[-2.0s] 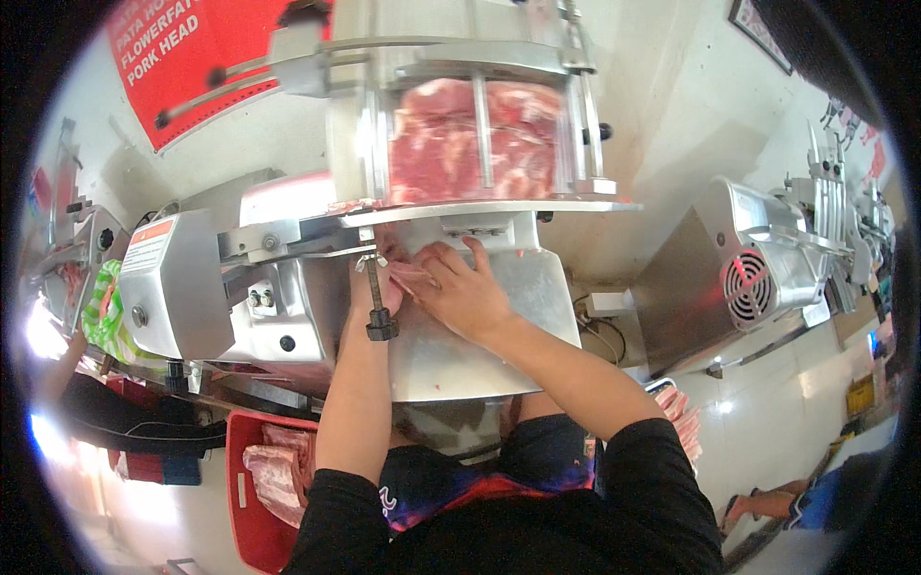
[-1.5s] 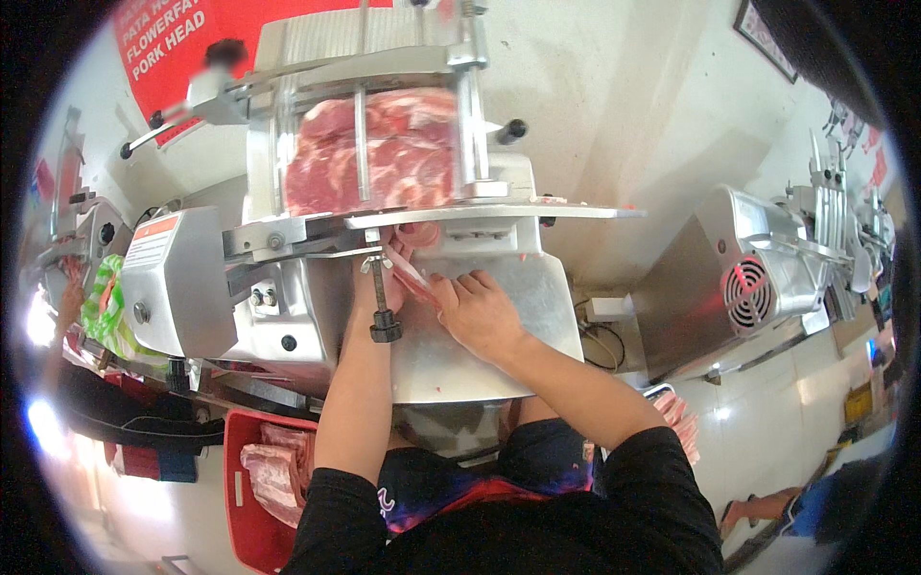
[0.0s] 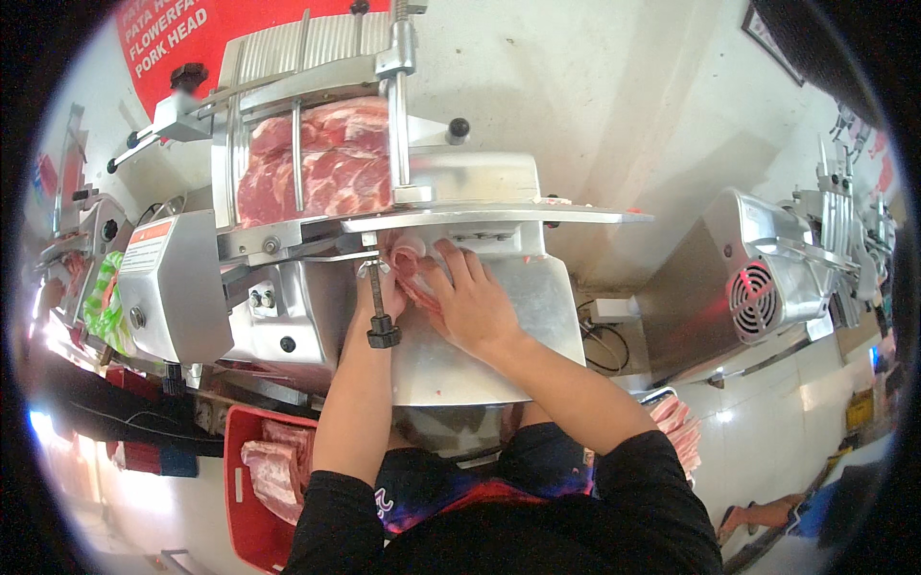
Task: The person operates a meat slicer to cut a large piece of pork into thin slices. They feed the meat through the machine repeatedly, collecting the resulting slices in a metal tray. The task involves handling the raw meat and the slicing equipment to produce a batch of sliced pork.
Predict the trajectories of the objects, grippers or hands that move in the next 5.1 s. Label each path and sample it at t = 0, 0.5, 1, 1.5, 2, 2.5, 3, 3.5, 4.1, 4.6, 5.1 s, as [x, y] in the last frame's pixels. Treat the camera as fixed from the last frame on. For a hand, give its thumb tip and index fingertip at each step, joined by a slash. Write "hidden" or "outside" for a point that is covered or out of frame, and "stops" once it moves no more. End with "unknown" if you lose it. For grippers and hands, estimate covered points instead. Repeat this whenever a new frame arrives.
stack of thin pork slices: [413, 285] [412, 288] [410, 284] [413, 289] [408, 284] [415, 289] [411, 287] [415, 276] [410, 286] [480, 322] [682, 445]
left hand: [385, 229]/[393, 222] [381, 231]/[379, 228] [381, 228]/[385, 220] [399, 231]/[399, 220] [361, 230]/[373, 234] [392, 227]/[393, 220] [372, 230]/[371, 234] [368, 222]/[386, 218] [373, 232]/[374, 228] [341, 218]/[360, 211] [338, 218]/[351, 211]
right hand: [434, 302]/[427, 266] [440, 312]/[441, 287] [442, 316]/[444, 297] [428, 306]/[420, 265] [446, 311]/[450, 305] [442, 307]/[436, 278] [449, 312]/[453, 303] [456, 303]/[463, 299] [449, 310]/[453, 292] [546, 354]/[559, 346] [683, 448]/[678, 454]

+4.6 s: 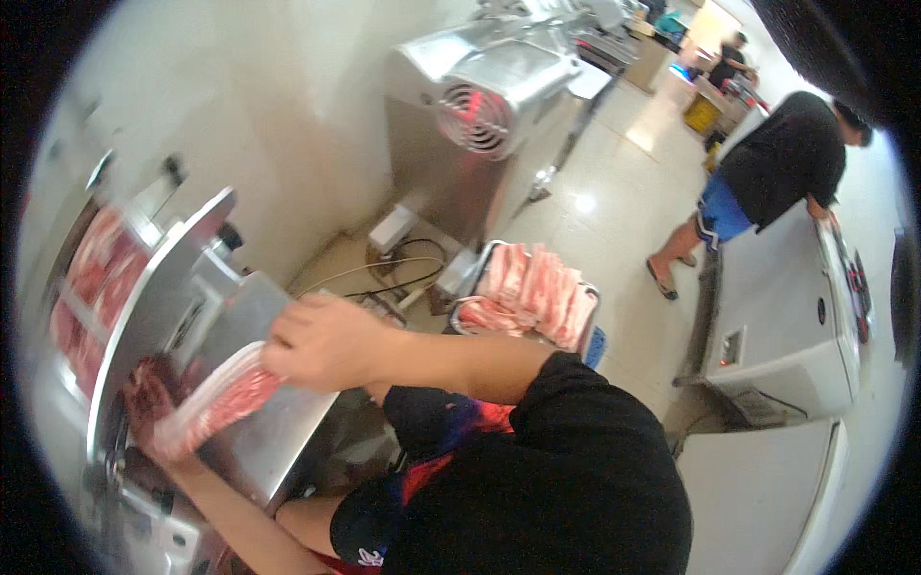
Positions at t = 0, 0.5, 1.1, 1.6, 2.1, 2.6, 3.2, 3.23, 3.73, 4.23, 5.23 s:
stack of thin pork slices: [219, 398] [549, 278] [519, 281] hidden hidden hidden hidden hidden hidden hidden hidden
stack of thin pork slices: hidden [155, 409] [174, 390] [199, 324] [228, 342] [223, 344] [223, 347] [222, 346] [220, 341] stops
left hand: [135, 391]/[139, 371] [128, 397]/[133, 379] [150, 390]/[148, 365] [160, 316]/[171, 302] [169, 330]/[176, 330] [178, 333]/[179, 326] [181, 337]/[184, 336] [182, 337]/[185, 337] [180, 333]/[178, 326] [176, 332]/[180, 322] [179, 334]/[186, 320]
right hand: [293, 363]/[294, 349] [552, 280]/[555, 286] [513, 311]/[523, 307] [294, 314]/[282, 295] [255, 337]/[248, 328] [225, 343]/[188, 306] [244, 343]/[238, 334] [244, 344]/[237, 333] [226, 343]/[191, 299] [225, 337]/[201, 320] [224, 343]/[188, 309]

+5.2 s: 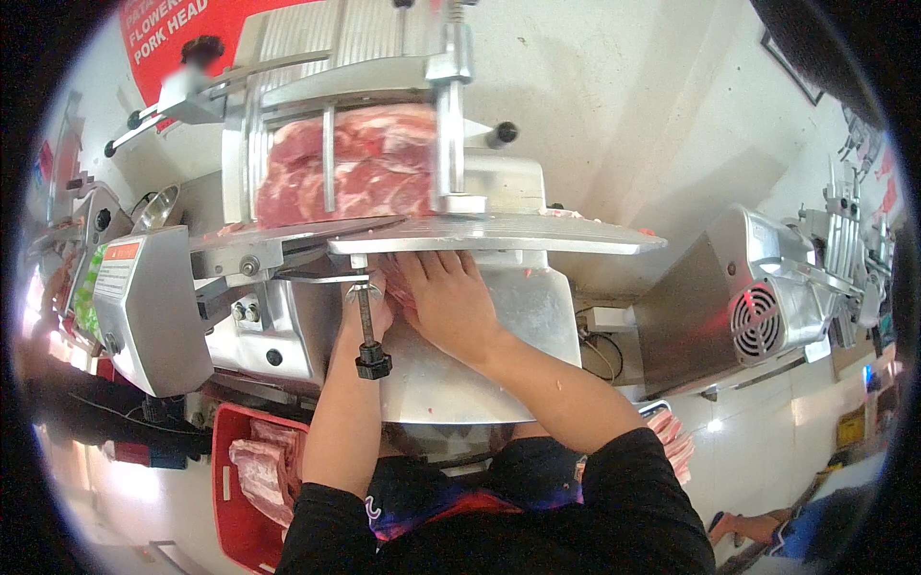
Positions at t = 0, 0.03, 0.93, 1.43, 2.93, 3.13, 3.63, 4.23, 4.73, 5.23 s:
stack of thin pork slices: [399, 286] [397, 287] [396, 285] [391, 287] [405, 296] [409, 302] [401, 291] [411, 302] stops
left hand: [365, 242]/[381, 238] [365, 242]/[383, 239] [366, 248]/[374, 242] [365, 238]/[382, 232] [367, 239]/[374, 236] [366, 242]/[371, 239] [368, 236]/[370, 230] [391, 241]/[380, 234] [362, 237]/[368, 231] [363, 236]/[370, 231]
right hand: [407, 300]/[403, 244] [407, 299]/[402, 245] [396, 298]/[408, 246] [409, 302]/[396, 265] [446, 315]/[442, 308] [440, 323]/[423, 292] [404, 302]/[405, 240] [440, 312]/[431, 299] [411, 301]/[408, 242] [441, 310]/[425, 293]

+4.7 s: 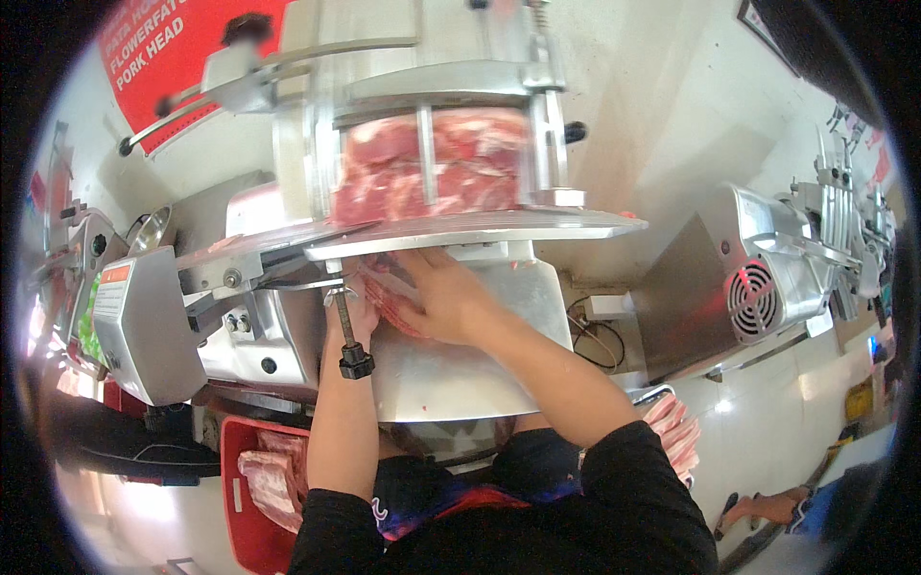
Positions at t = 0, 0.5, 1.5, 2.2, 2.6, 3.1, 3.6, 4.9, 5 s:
stack of thin pork slices: [394, 299] [401, 301] [398, 296] [399, 305] [402, 300] [397, 299] [491, 336] hidden hidden
left hand: [351, 241]/[358, 235] [352, 239]/[360, 235] [358, 237]/[360, 229] [364, 238]/[358, 233] [364, 234]/[362, 223] [361, 243]/[357, 232] [294, 242]/[314, 229] [338, 250]/[345, 238] [339, 250]/[346, 237]
right hand: [401, 301]/[394, 242] [431, 307]/[415, 291] [424, 303]/[405, 275] [429, 334]/[420, 308] [401, 299]/[393, 245] [421, 328]/[432, 291] [540, 382]/[564, 354] [474, 346]/[474, 318] [410, 344]/[396, 314]

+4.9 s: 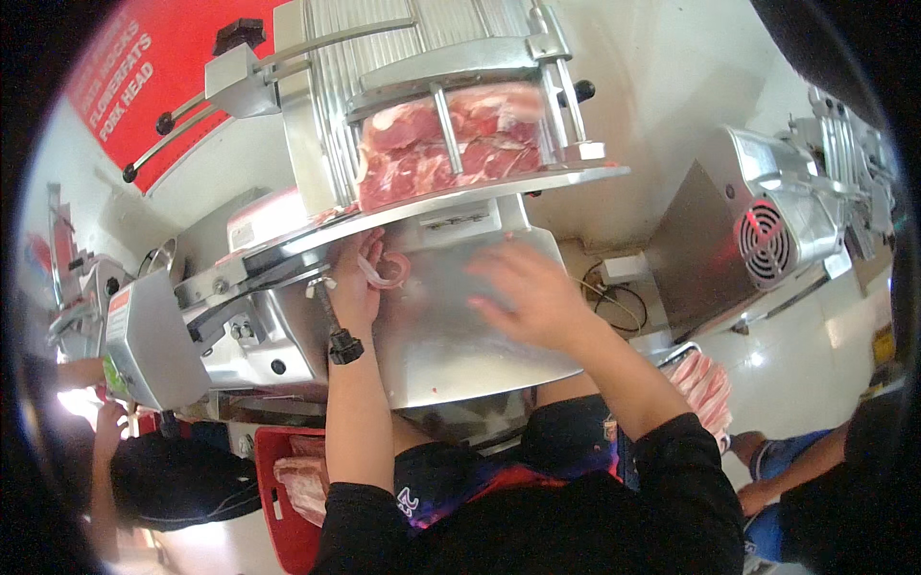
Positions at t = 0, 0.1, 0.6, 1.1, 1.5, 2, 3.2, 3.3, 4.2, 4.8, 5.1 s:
stack of thin pork slices: [384, 269] [379, 266] [379, 273] [384, 290] [371, 280] [372, 275] [357, 243] [354, 243] [354, 238] [377, 283] [372, 278]
left hand: [349, 229]/[355, 218] [351, 229]/[357, 217] [345, 233]/[362, 229] [339, 236]/[343, 234] [344, 235]/[345, 223] [358, 238]/[353, 239] [348, 235]/[361, 218] [343, 245]/[342, 223] [327, 229]/[356, 219] [347, 239]/[345, 234] [347, 241]/[352, 234]
right hand: [481, 298]/[476, 270] [423, 305]/[407, 278] [407, 298]/[394, 277] [416, 310]/[410, 289] [384, 286]/[365, 235] [402, 298]/[387, 271] [374, 285]/[371, 273] [373, 295]/[373, 286] [357, 270]/[344, 242] [412, 304]/[408, 277] [386, 287]/[374, 234]

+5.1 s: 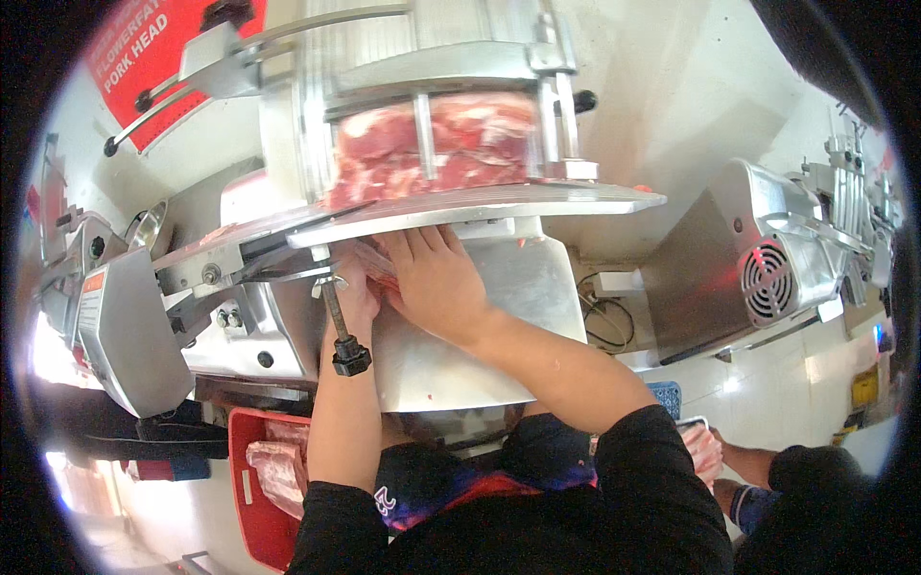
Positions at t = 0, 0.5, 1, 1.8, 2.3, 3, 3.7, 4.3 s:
stack of thin pork slices: [377, 270] [370, 273] [380, 282] [380, 271] [389, 283] [389, 278] [383, 277] [394, 280]
right hand: [392, 282]/[389, 222] [401, 282]/[389, 253] [395, 308]/[397, 257] [406, 312]/[403, 272] [400, 279]/[399, 232] [406, 286]/[388, 253] [390, 286]/[390, 222] [416, 296]/[408, 275]

